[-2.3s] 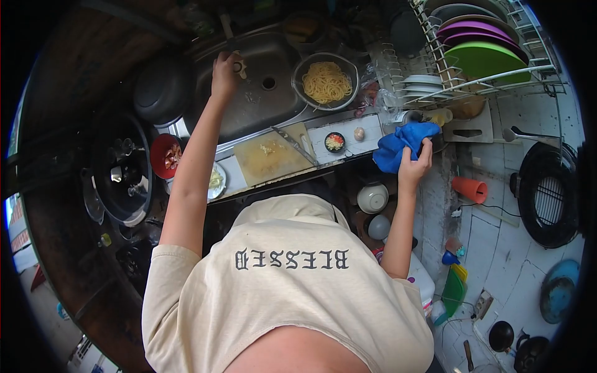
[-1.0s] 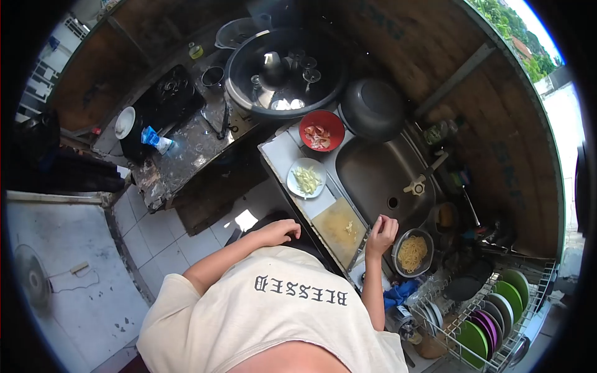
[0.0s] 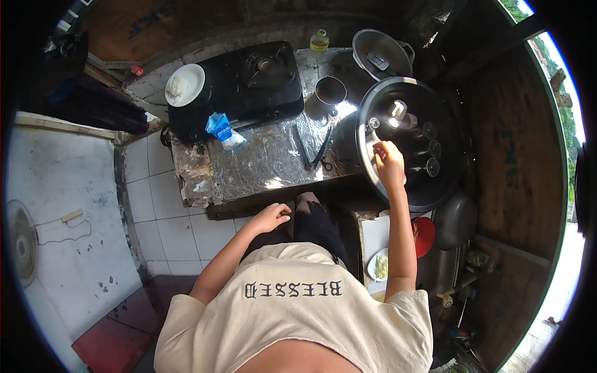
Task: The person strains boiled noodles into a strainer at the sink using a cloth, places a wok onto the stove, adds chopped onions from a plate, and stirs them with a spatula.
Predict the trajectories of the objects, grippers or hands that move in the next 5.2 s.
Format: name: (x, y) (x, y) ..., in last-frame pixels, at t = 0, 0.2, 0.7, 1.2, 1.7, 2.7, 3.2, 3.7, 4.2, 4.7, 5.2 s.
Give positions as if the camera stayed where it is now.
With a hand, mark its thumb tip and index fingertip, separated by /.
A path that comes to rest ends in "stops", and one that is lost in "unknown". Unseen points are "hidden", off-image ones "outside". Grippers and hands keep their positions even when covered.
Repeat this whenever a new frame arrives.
metal wok: (382, 54) (382, 54) (382, 54) (380, 57) (374, 39) (381, 123) (412, 220) (439, 265) (446, 259) (444, 260) (439, 269)
slotted spatula with black handle: (382, 66) (382, 66) (387, 71) (395, 51) (396, 28) (413, 117) (420, 272) (442, 308) (475, 327) (469, 284) (449, 297)
left hand: (288, 218)/(289, 212) (317, 147)/(318, 144) (361, 57)/(356, 64) (356, 56)/(356, 64) (349, 41)/(350, 47) (317, 135)/(323, 139) (364, 218)/(364, 221) (414, 268)/(411, 268) (425, 275)/(421, 271) (421, 277)/(418, 273) (414, 284)/(410, 281)
right hand: (377, 152)/(378, 149) (395, 99)/(396, 97) (414, 83)/(419, 80) (417, 61)/(420, 58) (415, 44)/(416, 37) (454, 161)/(452, 140) (434, 318)/(438, 308) (449, 334)/(452, 326) (476, 339)/(479, 333) (470, 306)/(475, 301) (446, 321)/(451, 316)

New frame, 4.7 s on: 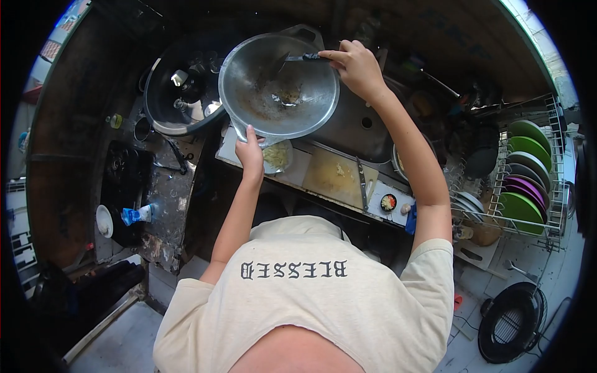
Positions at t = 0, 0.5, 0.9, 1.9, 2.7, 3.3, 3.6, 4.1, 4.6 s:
metal wok: (279, 86) (279, 97) (311, 120) (310, 140) (275, 94) (264, 100) (249, 101) (251, 101) (254, 103)
slotted spatula with black handle: (297, 59) (302, 94) (322, 116) (359, 142) (381, 96) (376, 97) (323, 106) (299, 116) (364, 112)
left hand: (248, 127)/(254, 127) (248, 139)/(255, 140) (268, 151)/(272, 151) (265, 165)/(269, 170) (241, 132)/(246, 135) (232, 140)/(236, 140) (223, 142)/(227, 144) (224, 142)/(228, 142) (228, 144)/(232, 144)
right hand: (334, 63)/(323, 53) (337, 109)/(330, 99) (328, 154)/(332, 136) (387, 175)/(386, 157) (412, 121)/(402, 105) (406, 120)/(399, 105) (372, 130)/(356, 115) (341, 146)/(326, 130) (391, 152)/(385, 132)

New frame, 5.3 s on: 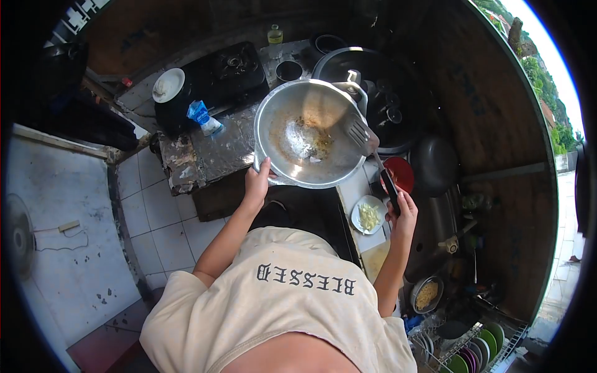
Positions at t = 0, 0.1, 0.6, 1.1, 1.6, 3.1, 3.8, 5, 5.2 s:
metal wok: (311, 133) (283, 125) (214, 90) (223, 49) (229, 49) stops
slotted spatula with black handle: (376, 157) (338, 140) (249, 106) (255, 41) (255, 37) (244, 49) (245, 48) (253, 56) (253, 56)
left hand: (268, 158)/(273, 163) (242, 153)/(249, 158) (188, 119)/(195, 125) (205, 71)/(212, 74) (223, 70)/(227, 75) (240, 116)/(245, 119) (237, 123)/(241, 126) (228, 183)/(229, 185) (247, 189)/(246, 191)
right hand: (400, 193)/(395, 187) (368, 170)/(362, 167) (271, 113)/(266, 116) (261, 48)/(264, 47) (261, 40)/(263, 41) (251, 52)/(251, 46) (252, 55)/(255, 47) (281, 194)/(286, 187) (296, 229)/(302, 225)

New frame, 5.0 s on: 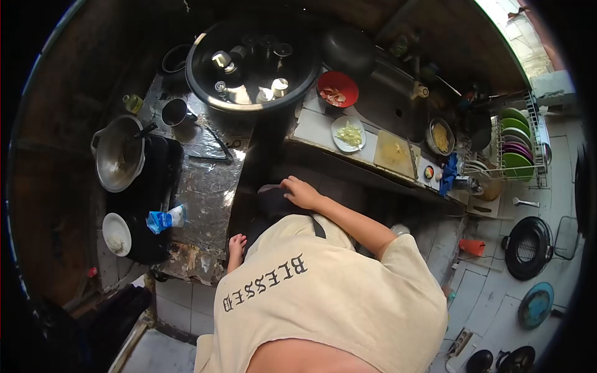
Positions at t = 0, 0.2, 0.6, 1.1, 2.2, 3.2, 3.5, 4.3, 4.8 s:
white plate of chopped onions: (348, 133) (348, 133) (348, 133) (348, 133) (348, 135) (250, 194) (187, 205) (111, 188) (107, 188)
handful of chopped onion: hidden hidden hidden hidden hidden (254, 185) (196, 196) (118, 181) (115, 168)
left hand: (239, 234)/(240, 233) (254, 220)/(255, 221) (285, 196)/(285, 197) (338, 159)/(335, 158) (338, 150)/(331, 147) (260, 208)/(254, 208) (205, 215)/(201, 217) (126, 194)/(128, 199) (122, 193)/(123, 199)
right hand: (286, 196)/(282, 188) (323, 204)/(323, 197) (379, 196)/(383, 188) (422, 170)/(426, 164) (414, 162)/(420, 154) (268, 201)/(259, 178) (203, 206)/(192, 192) (122, 177)/(117, 178) (114, 161)/(110, 165)

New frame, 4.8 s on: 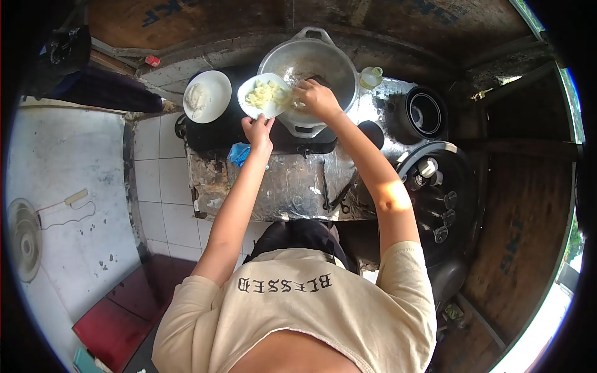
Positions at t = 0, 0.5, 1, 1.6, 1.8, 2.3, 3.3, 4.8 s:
white plate of chopped onions: (264, 96) (265, 99) (264, 97) (264, 95) (263, 96) (255, 149) (256, 212) (238, 194)
black stove knob: (305, 152) (305, 152) (305, 152) (305, 152) (305, 152) (305, 152) (291, 155) (156, 237)
handful of chopped onion: (293, 99) (277, 95) (275, 95) (302, 98) stops
left hand: (263, 114)/(256, 115) (264, 118)/(259, 118) (264, 116)/(257, 117) (262, 112)/(255, 113) (261, 113)/(255, 115) (250, 172)/(246, 170) (247, 226)/(246, 226) (233, 216)/(231, 209)
right hand: (303, 100)/(296, 94) (283, 109)/(281, 93) (279, 106)/(276, 101) (311, 96)/(306, 91) (313, 94)/(307, 86) (304, 157)/(304, 163) (305, 153)/(303, 157) (173, 289)/(149, 259)

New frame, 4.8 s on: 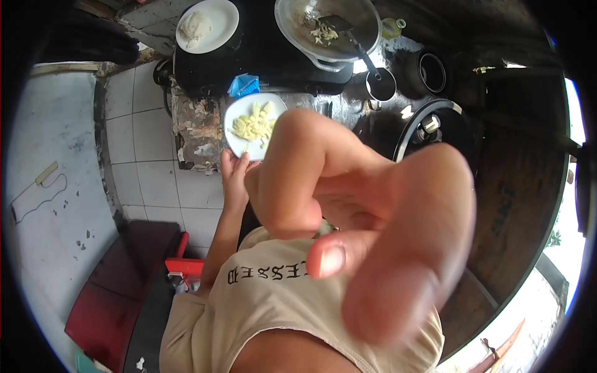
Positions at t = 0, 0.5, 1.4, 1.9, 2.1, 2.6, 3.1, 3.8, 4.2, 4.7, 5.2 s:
white plate of chopped onions: (255, 126) (311, 94) (330, 64) (323, 62) (317, 64) (312, 65) (310, 65) (312, 62) (309, 54) (306, 42) (302, 41)
left hand: (246, 154)/(241, 146) (291, 119)/(287, 111) (313, 82)/(308, 78) (306, 80)/(301, 77) (301, 83)/(297, 79) (296, 84)/(292, 80) (294, 85)/(290, 81) (295, 81)/(291, 78) (295, 73)/(290, 71) (295, 59)/(289, 59) (291, 58)/(285, 58)

